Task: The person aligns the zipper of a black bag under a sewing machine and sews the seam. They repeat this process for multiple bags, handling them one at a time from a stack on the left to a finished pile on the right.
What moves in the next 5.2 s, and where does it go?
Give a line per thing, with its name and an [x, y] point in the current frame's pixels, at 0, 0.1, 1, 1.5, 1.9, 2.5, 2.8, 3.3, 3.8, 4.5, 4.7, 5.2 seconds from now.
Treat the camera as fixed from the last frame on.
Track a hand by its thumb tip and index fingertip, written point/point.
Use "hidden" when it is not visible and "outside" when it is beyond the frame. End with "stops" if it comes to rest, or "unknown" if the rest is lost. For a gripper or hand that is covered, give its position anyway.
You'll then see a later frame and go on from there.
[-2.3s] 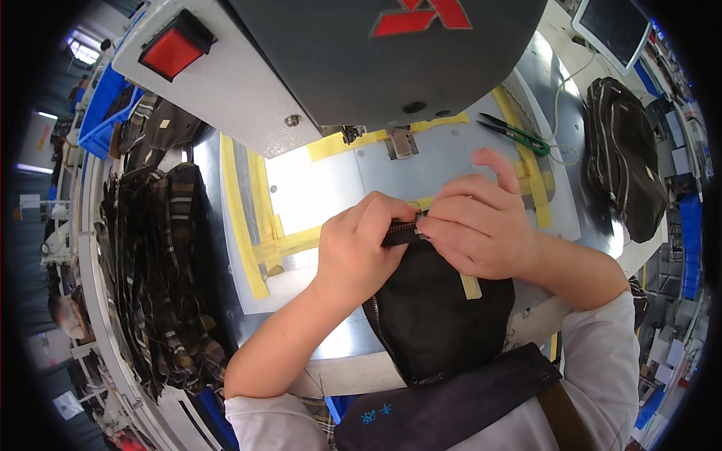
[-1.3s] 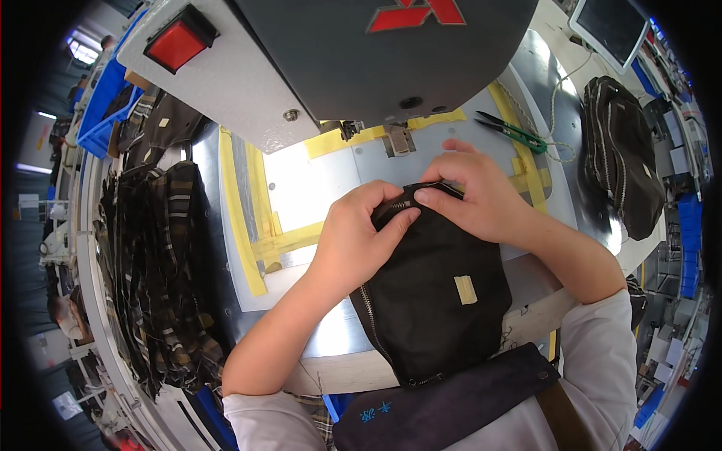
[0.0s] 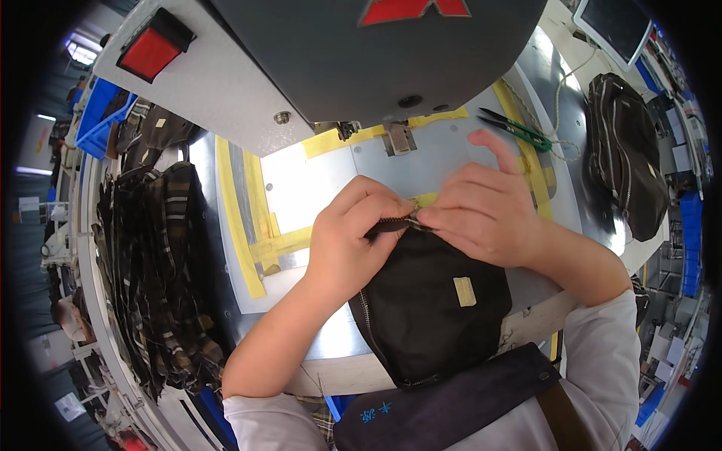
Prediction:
black zippered bag: [429, 301] [429, 301] [425, 292] [427, 292] [425, 291] [425, 291] [431, 280] [440, 249] [440, 246] [436, 248] [435, 249] [444, 244]
left hand: [401, 221]/[400, 209] [399, 224]/[401, 215] [412, 225]/[395, 221] [411, 223]/[396, 219] [409, 220]/[399, 216] [402, 210]/[396, 214] [391, 191]/[385, 190] [382, 146]/[371, 143] [376, 155]/[385, 143] [372, 169]/[395, 150] [371, 172]/[391, 151] [406, 185]/[409, 148]
right hand: [430, 224]/[434, 215] [436, 228]/[447, 227] [420, 207]/[425, 200] [420, 208]/[429, 197] [418, 208]/[427, 200] [418, 206]/[424, 197] [415, 181]/[424, 175] [420, 137]/[425, 137] [411, 131]/[415, 126] [411, 134]/[419, 127] [411, 129]/[418, 122] [417, 129]/[422, 121]

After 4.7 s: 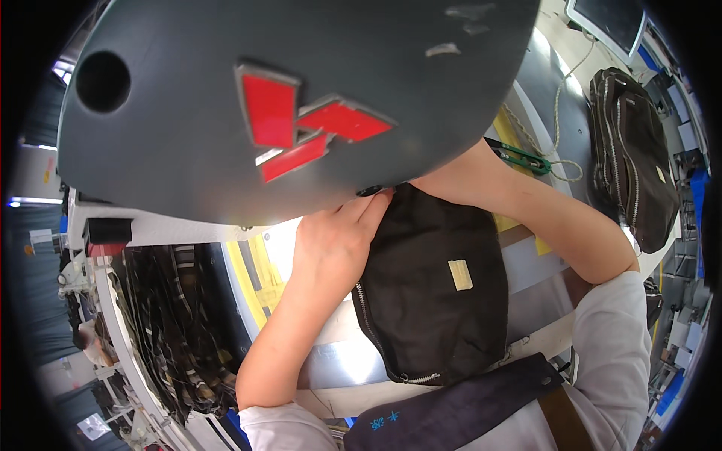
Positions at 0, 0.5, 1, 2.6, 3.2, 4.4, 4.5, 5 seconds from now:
left hand: [362, 215]/[381, 193] [398, 226]/[398, 189] [399, 226]/[397, 187] [386, 232]/[389, 193] [384, 237]/[391, 201] [389, 233]/[389, 196] stops
right hand: [401, 163]/[408, 154] [406, 166]/[411, 154] [448, 131]/[446, 127] [426, 197]/[419, 181] [423, 202]/[419, 190] [428, 201]/[419, 184] stops

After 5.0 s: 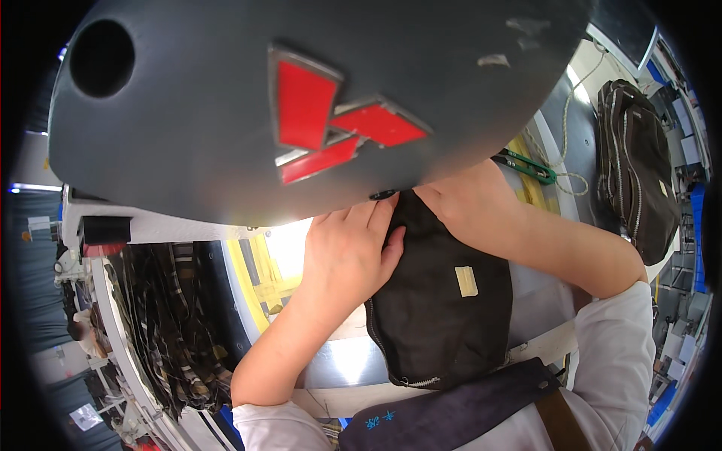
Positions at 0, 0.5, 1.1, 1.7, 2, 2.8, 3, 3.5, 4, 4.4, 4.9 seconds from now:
black zippered bag: [440, 295] [437, 288] [439, 296] [438, 295] [440, 296] [437, 286] [437, 287] [458, 300] [440, 352] [437, 352] [433, 350]
green thread snips: [525, 166] [525, 166] [525, 166] [525, 166] [525, 166] [525, 166] [525, 166] [525, 166] [524, 166] [467, 238] [444, 221]
left hand: [392, 232]/[393, 194] [387, 221]/[385, 185] [392, 235]/[402, 200] [390, 235]/[401, 200] [394, 235]/[404, 202] [388, 224]/[397, 191] [389, 224]/[398, 191] [404, 218]/[390, 198] [410, 298]/[409, 283] [413, 297]/[410, 290] [410, 298]/[409, 294]
right hand: [433, 201]/[426, 184] [429, 184]/[417, 167] [437, 198]/[426, 177] [436, 200]/[426, 180] [435, 200]/[428, 182] [432, 186]/[424, 170] [432, 186]/[424, 170] [445, 205]/[440, 203] [525, 181]/[523, 159] [467, 244]/[469, 220] [451, 231]/[459, 216]

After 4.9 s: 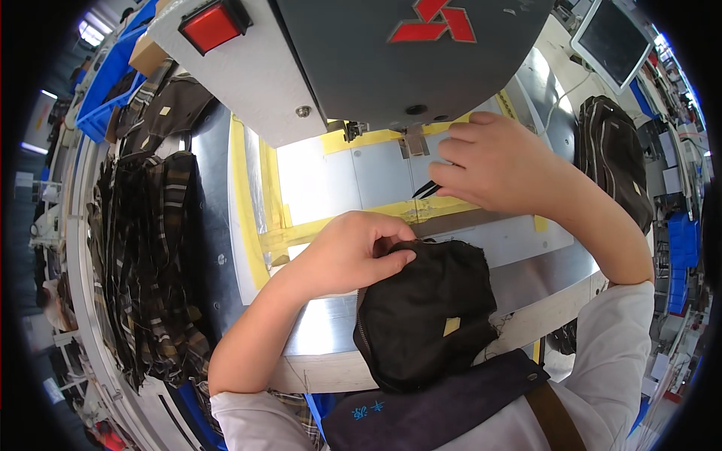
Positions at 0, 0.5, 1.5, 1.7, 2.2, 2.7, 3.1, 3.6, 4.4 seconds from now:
black zippered bag: [424, 313] [431, 308] [419, 293] [418, 295] [399, 293] [395, 295] [402, 307] [402, 306] [395, 295]
green thread snips: [442, 183] [450, 175] [457, 170] stops
left hand: [404, 258]/[403, 255] [412, 247]/[410, 237] [397, 227]/[392, 209] [400, 232]/[393, 209] [390, 226]/[387, 208] [388, 226]/[385, 214] [383, 233]/[393, 224] [388, 237]/[400, 218] [392, 236]/[380, 225]
right hand: [447, 193]/[456, 178] [440, 192]/[445, 173] [417, 216]/[415, 208] [418, 223]/[418, 210] [412, 206]/[413, 207] [409, 207]/[412, 207] [430, 247]/[431, 247] [424, 241]/[428, 234] [412, 204]/[410, 214]

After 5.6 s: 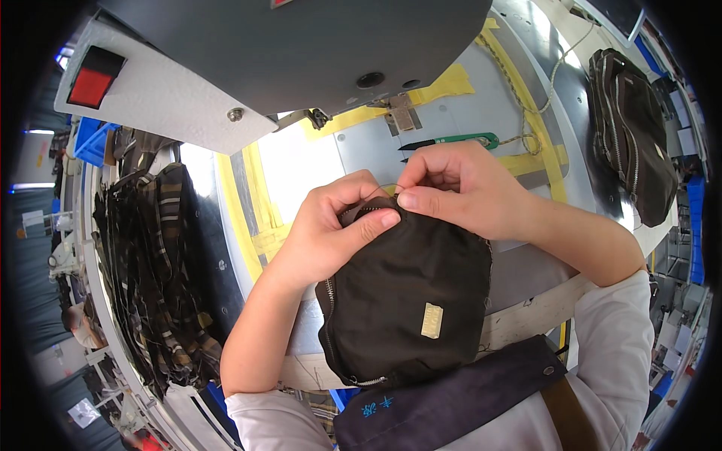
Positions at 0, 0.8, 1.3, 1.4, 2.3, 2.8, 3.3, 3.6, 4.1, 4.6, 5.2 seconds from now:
black zippered bag: [404, 292] [402, 289] [398, 293] [399, 293] [397, 296] [381, 289] [380, 291] [381, 291] [539, 199] [645, 119] [648, 130]
left hand: [396, 217]/[383, 219] [396, 216]/[384, 214] [392, 225]/[385, 211] [392, 226]/[386, 211] [394, 225]/[388, 218] [377, 217]/[371, 200] [376, 220]/[372, 203] [378, 217]/[373, 199] [388, 230]/[377, 174] [408, 238]/[414, 205] [116, 290]/[109, 285]
right hand: [403, 204]/[402, 202] [402, 194]/[401, 197] [401, 196]/[405, 204] [400, 195]/[404, 203] [402, 205]/[408, 210] [400, 184]/[407, 195] [400, 187]/[405, 199] [401, 190]/[400, 194] [599, 180]/[587, 165] [662, 119]/[671, 106] [562, 147]/[555, 118]

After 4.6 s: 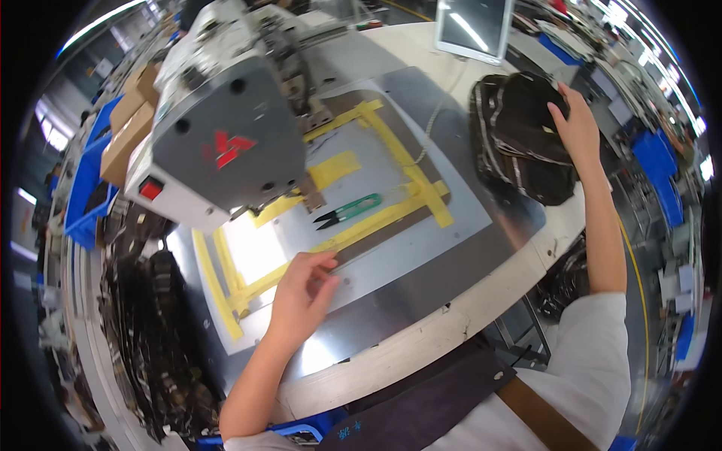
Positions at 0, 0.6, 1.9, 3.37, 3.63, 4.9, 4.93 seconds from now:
black zippered bag: hidden [140, 344] [353, 304] [382, 306] [386, 299] [348, 311] [344, 310]
left hand: [334, 283]/[333, 258] [120, 340]/[113, 337] [377, 323]/[378, 303] [330, 268]/[319, 269] [329, 251]/[321, 255] [315, 249]/[306, 242] [313, 247]/[305, 241]
right hand: [546, 111]/[553, 93] [443, 184]/[430, 164] [370, 260]/[353, 250] [368, 272]/[353, 265] [340, 247]/[360, 252] [333, 238]/[335, 231] [333, 236]/[335, 230]

